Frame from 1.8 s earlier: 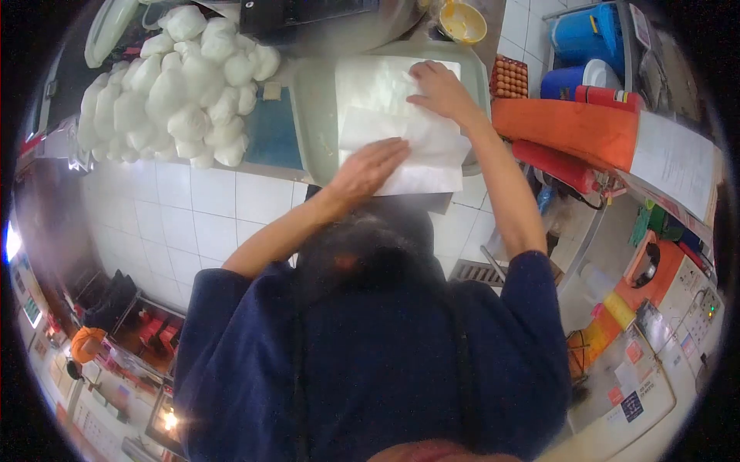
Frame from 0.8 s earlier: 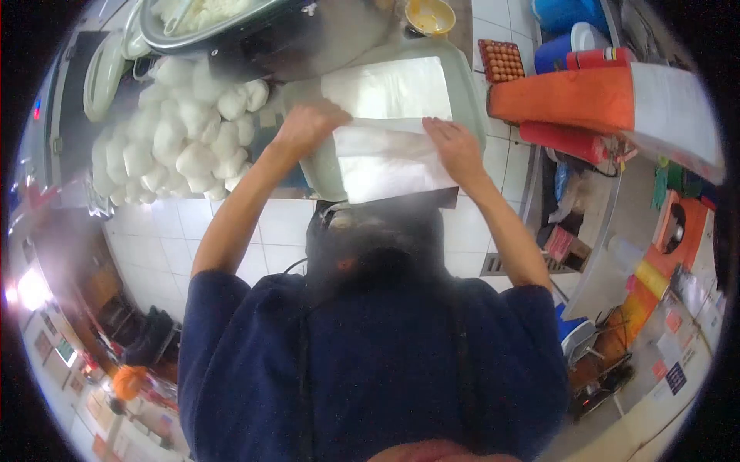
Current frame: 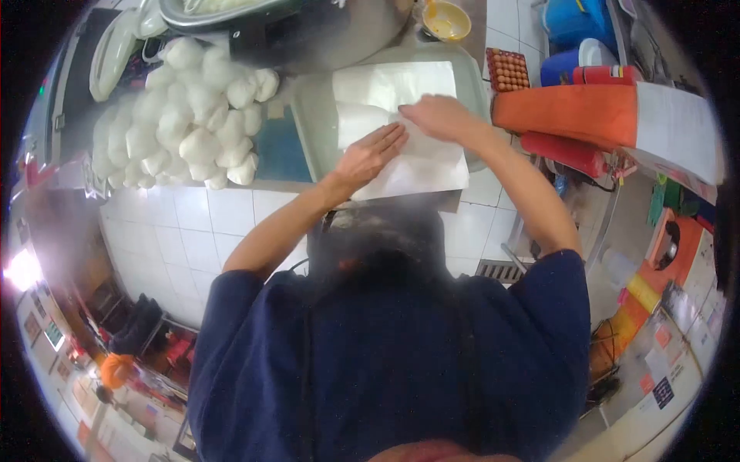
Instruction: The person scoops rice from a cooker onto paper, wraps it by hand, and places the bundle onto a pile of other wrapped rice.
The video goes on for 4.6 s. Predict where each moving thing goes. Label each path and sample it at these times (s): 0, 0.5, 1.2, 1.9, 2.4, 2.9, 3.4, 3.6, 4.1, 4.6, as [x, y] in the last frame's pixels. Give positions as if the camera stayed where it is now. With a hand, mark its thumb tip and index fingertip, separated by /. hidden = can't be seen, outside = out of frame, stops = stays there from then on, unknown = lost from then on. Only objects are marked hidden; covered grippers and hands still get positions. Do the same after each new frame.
white paper rice wrapper: [399, 133] [401, 139] [397, 140] [317, 162] [194, 203] [171, 75] [159, 58] stops
left hand: [395, 153]/[403, 137] [366, 156]/[375, 143] [384, 146]/[380, 143] [313, 161]/[317, 153] [215, 226]/[213, 192] [202, 68]/[181, 46] outside outside [126, 26]/[141, 12] outside
right hand: [415, 121]/[413, 119] [435, 162]/[434, 149] [417, 150]/[421, 144] [328, 168]/[314, 150] [220, 170]/[207, 146] outside unknown

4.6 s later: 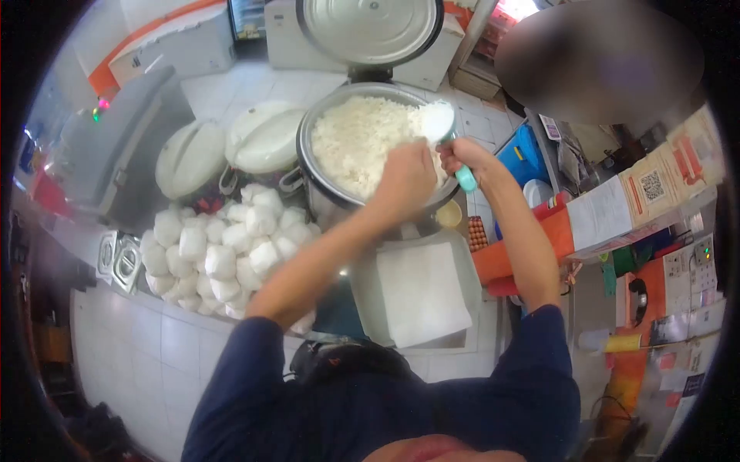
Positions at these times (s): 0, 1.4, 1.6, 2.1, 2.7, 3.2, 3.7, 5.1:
teal rice scoop: [445, 136] [460, 258] [424, 293] hidden hidden hidden hidden hidden
white rice paddle: [434, 125] [313, 176] hidden hidden hidden hidden hidden hidden
left hand: [428, 147]/[427, 146] [356, 187]/[338, 175] [413, 312]/[411, 303] [416, 337]/[412, 336] [419, 328]/[415, 326] [422, 316]/[418, 315] [401, 325]/[399, 325] [421, 319]/[426, 305]
right hand: [437, 149]/[442, 149] [478, 278]/[488, 255] [440, 305]/[440, 286] [491, 195]/[510, 174] [450, 327]/[449, 325] [453, 320]/[451, 314] [460, 319]/[457, 313] [447, 314]/[441, 303]

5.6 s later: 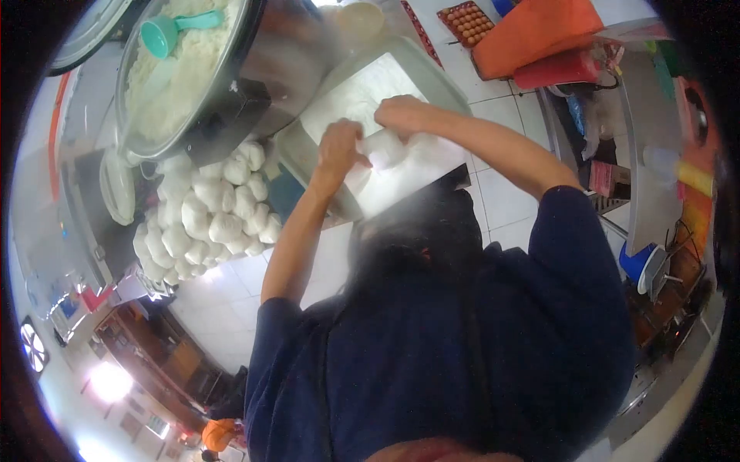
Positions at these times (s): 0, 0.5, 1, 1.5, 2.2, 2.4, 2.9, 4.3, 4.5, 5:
teal rice scoop: [171, 31] [171, 31] [171, 31] [171, 31] [171, 31] [168, 28] outside [159, 2] outside [367, 68]
white rice paddle: hidden hidden [151, 90] [151, 90] [151, 90] [155, 83] [111, 114] [134, 31] [162, 20] hidden
white paper rice wrapper: [382, 146] [393, 156] [338, 201] [202, 282] [128, 230] hidden hidden hidden hidden hidden
left hand: [367, 151]/[357, 139] [369, 163]/[369, 161] [335, 195]/[337, 187] [213, 296]/[213, 272] [126, 199]/[109, 203] [121, 134]/[111, 128] [107, 171]/[98, 160] [116, 70]/[119, 60] [139, 75]/[154, 69] [132, 194]/[121, 199]
right hand: [406, 134]/[390, 124] [410, 132]/[409, 130] [345, 212]/[325, 196] [218, 275]/[214, 251] [182, 4]/outside [192, 14]/[196, 4] outside [154, 29]/[147, 23] [160, 14]/[156, 10] [352, 112]/[333, 57]

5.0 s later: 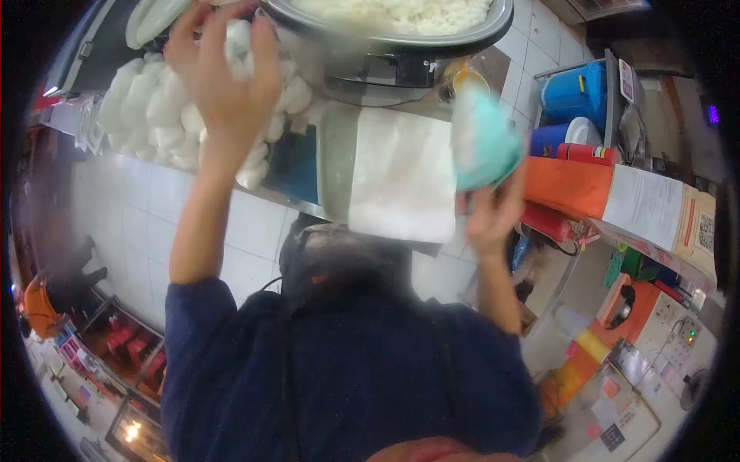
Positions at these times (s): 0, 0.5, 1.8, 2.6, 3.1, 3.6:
teal rice scoop: [488, 148] [518, 60] hidden hidden outside outside
left hand: [259, 17]/[244, 5] [372, 242]/[377, 228] [364, 172]/[360, 180] [386, 148]/[387, 135] [386, 146]/[388, 123] [383, 137]/[379, 132]
right hand: [480, 175]/[504, 136] [497, 44]/[530, 13] [439, 185]/[437, 182] [435, 146]/[437, 135] [434, 155]/[436, 147] [437, 153]/[441, 144]

